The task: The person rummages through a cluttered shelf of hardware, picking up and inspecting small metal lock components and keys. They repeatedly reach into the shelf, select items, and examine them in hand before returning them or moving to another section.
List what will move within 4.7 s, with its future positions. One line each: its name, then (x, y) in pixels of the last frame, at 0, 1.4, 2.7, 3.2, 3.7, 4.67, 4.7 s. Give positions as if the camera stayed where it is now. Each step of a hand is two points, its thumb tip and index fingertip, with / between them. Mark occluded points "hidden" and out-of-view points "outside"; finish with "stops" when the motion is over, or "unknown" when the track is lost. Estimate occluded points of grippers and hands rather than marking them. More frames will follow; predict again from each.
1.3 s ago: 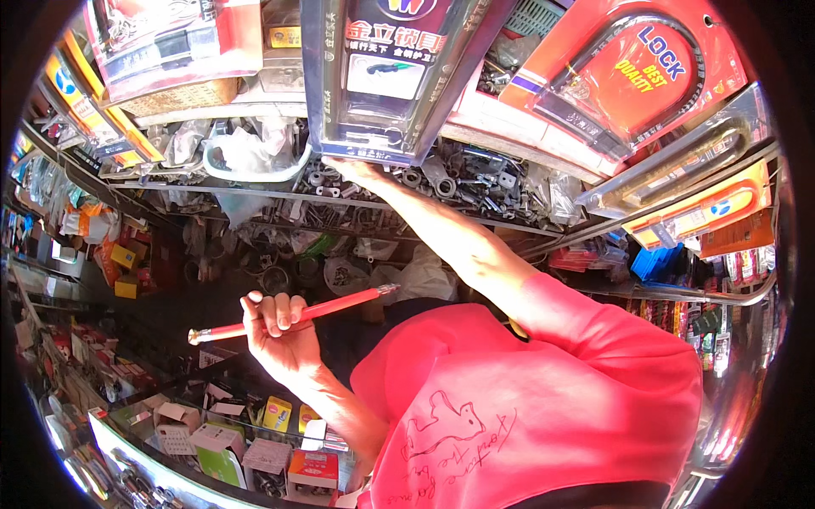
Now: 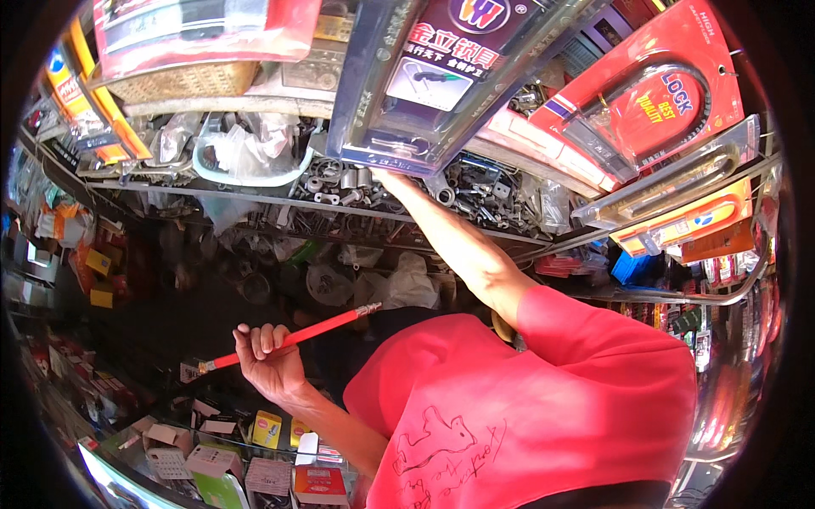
red hose with metal end fittings: (283, 341) (325, 340) (320, 343) (302, 340) (312, 337) (321, 338) (320, 339)
left hand: (233, 334)/(241, 332) (270, 300)/(280, 302) (264, 312)/(273, 314) (245, 314)/(252, 313) (257, 302)/(266, 303) (268, 304)/(276, 305) (268, 304)/(276, 305)
right hand: (357, 146)/(364, 136) (446, 195)/(451, 189) (476, 191)/(472, 181) (457, 202)/(457, 188) (445, 169)/(446, 154) (496, 195)/(493, 202) (496, 197)/(494, 204)

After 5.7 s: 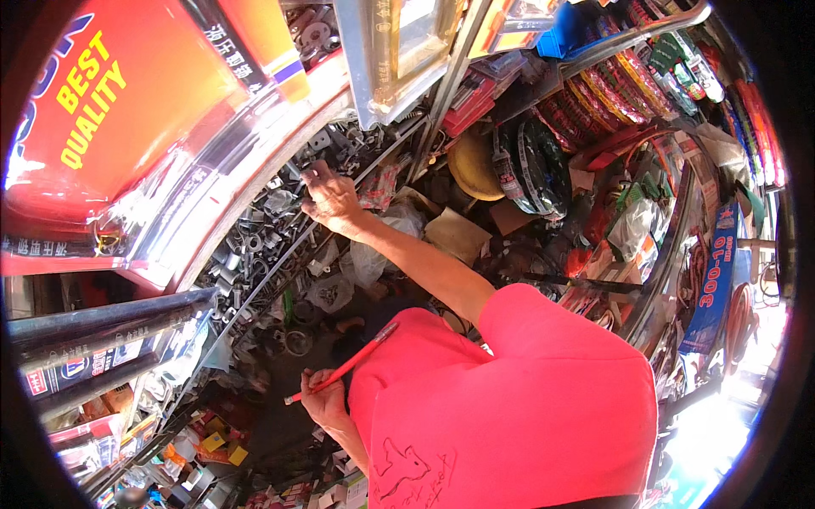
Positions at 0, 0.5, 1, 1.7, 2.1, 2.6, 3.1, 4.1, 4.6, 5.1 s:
right hand: (306, 199)/(307, 173) (276, 210)/(269, 203) (366, 130)/(359, 101) (349, 114)/(355, 101) (351, 124)/(357, 107) (350, 122)/(352, 117) (346, 119)/(356, 109) (298, 157)/(295, 146) (307, 209)/(296, 198) (293, 195)/(293, 188)

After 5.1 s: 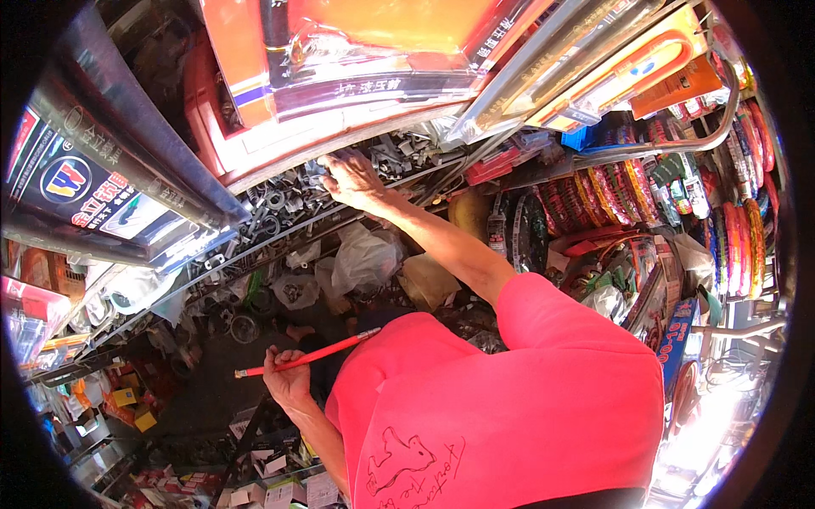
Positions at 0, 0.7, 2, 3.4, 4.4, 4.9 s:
red hose with metal end fittings: (308, 358) (306, 352) (277, 356) (265, 361) stops
silver metal clamp bracket: (323, 163) (288, 245) (261, 322) (273, 336) (274, 322) (270, 326)
left hand: (264, 351)/(271, 348) (265, 344)/(268, 335) (266, 345)/(245, 321) (277, 339)/(262, 320) (264, 338)/(267, 322) (260, 343)/(267, 325)
right hand: (326, 175)/(329, 169) (305, 229)/(299, 235) (280, 316)/(276, 315) (288, 344)/(285, 325) (279, 316)/(262, 308) (278, 325)/(262, 313)

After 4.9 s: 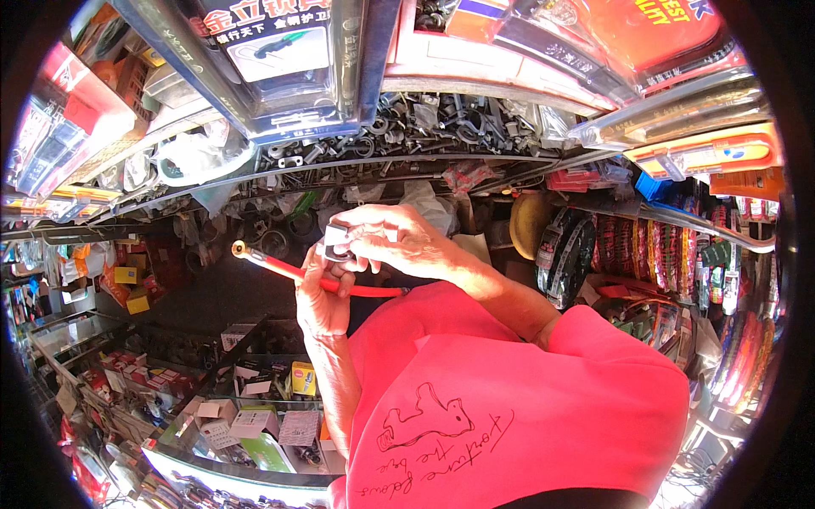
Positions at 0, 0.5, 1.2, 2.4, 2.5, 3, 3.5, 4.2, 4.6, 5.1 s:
silver metal clamp bracket: (337, 242) (338, 242) (340, 247) (357, 240) (354, 244) (353, 236) (340, 232) (343, 228) (341, 231) (336, 230)
left hand: (318, 256)/(330, 241) (327, 256)/(316, 227) (332, 259)/(318, 228) (347, 259)/(327, 230) (351, 259)/(334, 231) (339, 258)/(338, 245) (330, 252)/(334, 244) (334, 253)/(340, 240) (332, 254)/(339, 246) (318, 252)/(333, 235)
right hand: (355, 242)/(337, 225) (360, 250)/(348, 241) (360, 235)/(358, 227) (368, 229)/(365, 241) (368, 230)/(370, 247) (360, 236)/(364, 257) (362, 228)/(352, 210) (361, 221)/(350, 211) (366, 226)/(352, 208) (366, 230)/(358, 217)

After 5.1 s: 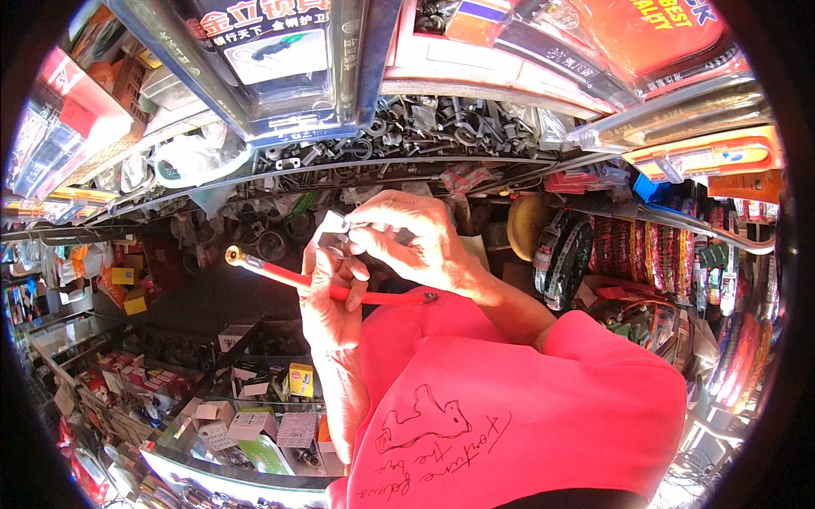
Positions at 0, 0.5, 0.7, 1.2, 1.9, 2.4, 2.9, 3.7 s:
red hose with metal end fittings: (326, 289) (319, 288) (305, 290) (294, 290) (297, 290) (309, 290) (310, 290) (322, 289)
silver metal clamp bracket: (335, 233) (337, 235) (333, 242) (333, 254) (329, 260) (331, 244) (331, 248) (335, 258)
left hand: (317, 255)/(331, 238) (332, 258)/(317, 223) (339, 262)/(310, 219) (327, 269)/(290, 220) (328, 275)/(292, 221) (322, 263)/(302, 228) (308, 259)/(312, 225) (294, 258)/(325, 237)
right hand: (365, 233)/(356, 220) (367, 235)/(360, 228) (367, 235)/(362, 232) (367, 243)/(359, 234) (370, 261)/(365, 251) (369, 260)/(368, 250) (359, 277)/(354, 264) (358, 265)/(350, 226)

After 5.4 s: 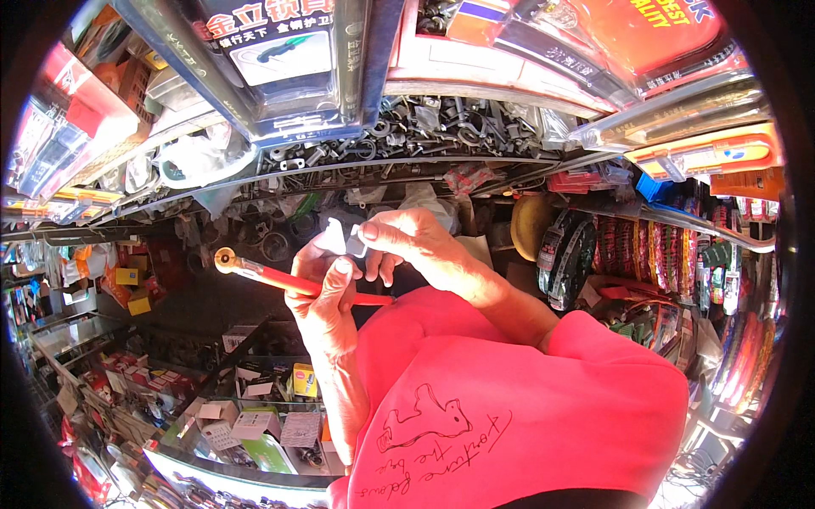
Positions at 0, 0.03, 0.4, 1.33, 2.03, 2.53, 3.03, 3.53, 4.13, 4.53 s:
red hose with metal end fittings: (306, 288) (306, 288) (308, 288) (344, 292) (319, 293) (319, 293) (319, 294) (340, 293) (335, 297) (318, 296)
silver metal clamp bracket: (341, 239) (341, 239) (347, 240) (334, 251) (346, 234) (344, 231) (330, 240) (334, 256) (334, 242) (325, 235)
left hand: (344, 261)/(330, 239) (344, 260)/(331, 239) (346, 262)/(338, 248) (318, 263)/(328, 253) (342, 260)/(343, 241) (343, 262)/(334, 238) (324, 260)/(324, 230) (302, 252)/(346, 247) (315, 261)/(336, 253) (300, 261)/(327, 252)
right hand: (366, 229)/(361, 249) (368, 226)/(363, 250) (373, 219)/(362, 254) (366, 259)/(354, 263) (364, 231)/(354, 238) (375, 223)/(371, 208) (371, 258)/(363, 246) (372, 233)/(362, 214) (359, 232)/(358, 226) (349, 234)/(347, 221)

